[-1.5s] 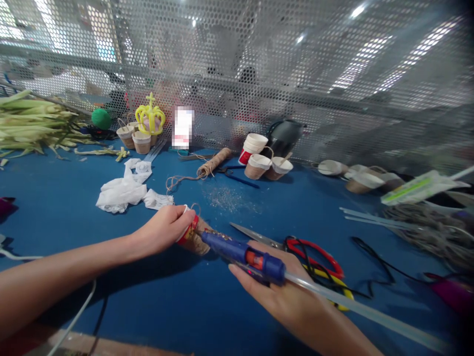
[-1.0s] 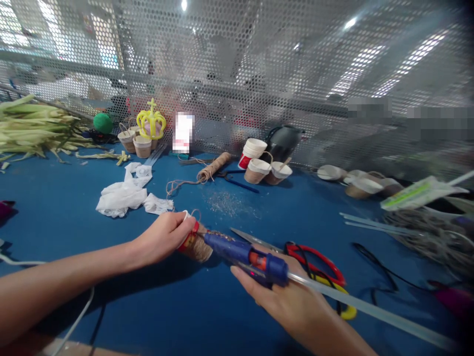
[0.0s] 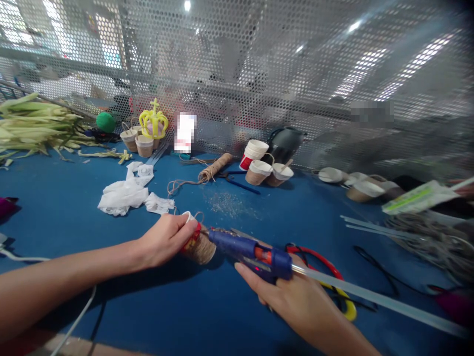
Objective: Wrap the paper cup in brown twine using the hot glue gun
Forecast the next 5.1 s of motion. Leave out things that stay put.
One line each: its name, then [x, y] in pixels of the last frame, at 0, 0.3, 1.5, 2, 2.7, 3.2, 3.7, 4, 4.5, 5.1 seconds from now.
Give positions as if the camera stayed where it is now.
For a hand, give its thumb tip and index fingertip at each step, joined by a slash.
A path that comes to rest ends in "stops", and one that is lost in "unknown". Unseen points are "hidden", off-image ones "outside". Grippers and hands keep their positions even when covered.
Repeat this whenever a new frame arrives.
blue hot glue gun: [253, 255] [253, 256] [248, 267] [253, 257] [253, 259] [256, 250] [256, 253] [263, 252] [269, 198] [258, 203]
right hand: [241, 259]/[239, 262] [242, 271]/[241, 275] [242, 272]/[237, 280] [243, 268]/[242, 272] [244, 266]/[241, 270] [239, 265]/[241, 277] [239, 267]/[246, 278] [242, 261]/[247, 268] [260, 197]/[266, 211] [242, 201]/[245, 217]

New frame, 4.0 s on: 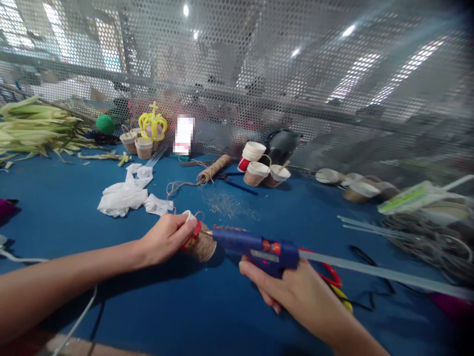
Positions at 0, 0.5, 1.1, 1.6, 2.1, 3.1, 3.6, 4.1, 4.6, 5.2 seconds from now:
red paper cup wrapped in twine: [199, 240] [198, 237] [200, 243] [204, 256] [207, 262] [206, 263] [209, 263] [200, 236] [207, 225] [205, 225]
blue hot glue gun: [259, 250] [266, 198] [255, 204] [261, 208] stops
brown twine strand: [173, 189] [173, 189] [173, 189] [184, 217] [197, 210] [199, 213] [200, 215] [178, 196] stops
left hand: [196, 219]/[189, 240] [197, 220]/[192, 238] [199, 227]/[189, 247] [204, 249]/[193, 269] [208, 241]/[194, 261] [206, 235]/[193, 258] [203, 246]/[185, 266] [197, 215]/[196, 236] [202, 242]/[207, 222] [202, 244]/[207, 224]
right hand: [240, 260]/[245, 266] [258, 198]/[264, 211] [240, 202]/[243, 217] [217, 208]/[193, 227] [214, 226]/[216, 229] [215, 224]/[218, 229] [211, 229]/[213, 236] [222, 216]/[208, 221] [222, 215]/[213, 219] [216, 225]/[214, 215]

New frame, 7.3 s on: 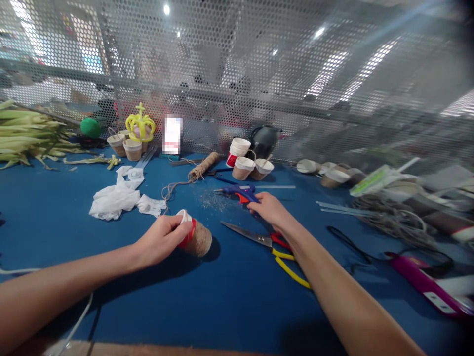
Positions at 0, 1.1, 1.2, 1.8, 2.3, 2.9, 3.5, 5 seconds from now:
blue hot glue gun: [243, 194] [237, 240] [234, 243] [235, 244] [241, 239] [239, 235] stops
left hand: [192, 220]/[190, 240] [190, 209]/[189, 229] [189, 209]/[187, 229] [189, 211]/[190, 230] [190, 216]/[185, 236] [190, 217]/[177, 235] [190, 217]/[181, 236] [189, 219]/[176, 235]
right hand: [246, 201]/[246, 199] [229, 246]/[225, 248] [228, 250]/[228, 250] [228, 250]/[230, 253] [230, 245]/[228, 246] [232, 240]/[227, 245] [235, 239]/[228, 244] [240, 243]/[227, 245]

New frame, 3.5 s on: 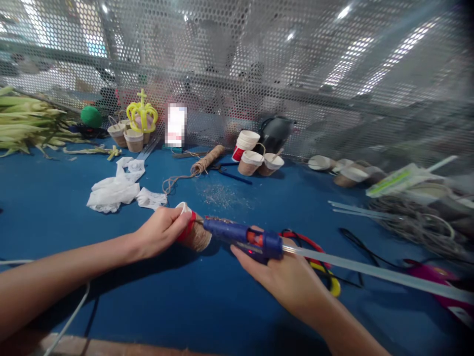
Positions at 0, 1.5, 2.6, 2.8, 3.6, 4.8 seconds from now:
blue hot glue gun: [245, 238] [248, 236] [240, 248] [245, 243] [239, 250] [245, 229]
left hand: [191, 213]/[181, 233] [190, 216]/[175, 232] [193, 208]/[195, 228] [192, 210]/[190, 232] [193, 208]/[195, 229] [192, 218]/[181, 237]
right hand: [239, 240]/[231, 245] [244, 244]/[229, 245] [235, 251]/[236, 265] [237, 245]/[234, 255] [235, 254]/[238, 265] [238, 236]/[234, 242]

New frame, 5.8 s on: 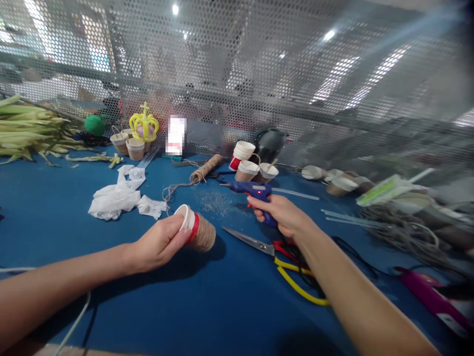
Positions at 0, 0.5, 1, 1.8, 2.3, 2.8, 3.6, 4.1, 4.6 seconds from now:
red paper cup wrapped in twine: [196, 229] [200, 238] [207, 257] [197, 252] [197, 254] [200, 257] [202, 264] [204, 270] [199, 235]
blue hot glue gun: [256, 194] [245, 202] [248, 205] stops
brown twine strand: [168, 194] [168, 194] [185, 201] [213, 201] [212, 203] [209, 204] [204, 207] stops
left hand: [191, 227]/[193, 239] [192, 244]/[190, 258] [199, 266]/[196, 279] [196, 224]/[196, 247] [197, 225]/[195, 247] [197, 230]/[193, 253] [194, 246]/[184, 273] [191, 262]/[180, 286] [186, 234]/[190, 248]
right hand: [244, 198]/[253, 206] [236, 197]/[246, 207] [196, 208]/[194, 216] [229, 199]/[229, 193] [230, 199]/[229, 194] [224, 204]/[225, 199] [209, 217]/[209, 212] [201, 228]/[200, 223] [214, 211]/[200, 236]

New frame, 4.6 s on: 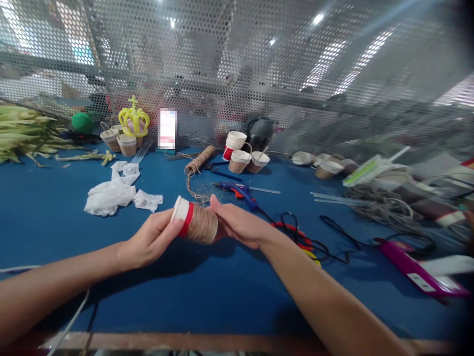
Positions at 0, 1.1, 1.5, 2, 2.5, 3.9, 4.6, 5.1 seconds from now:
red paper cup wrapped in twine: [195, 222] [188, 227] [186, 231] [186, 231] [186, 225] stops
blue hot glue gun: [241, 191] [241, 191] [241, 191] [241, 191] [241, 191] [242, 218] [223, 241] [224, 239]
left hand: [182, 221]/[187, 234] [192, 214]/[189, 224] [190, 214]/[185, 227] [188, 212]/[186, 225] [187, 206]/[185, 217] stops
right hand: [207, 198]/[196, 223] [191, 244]/[193, 213] [189, 250]/[188, 215] [201, 229]/[201, 208] [204, 221]/[203, 204] [228, 228]/[227, 232] [221, 248]/[224, 253] [224, 248]/[226, 254]

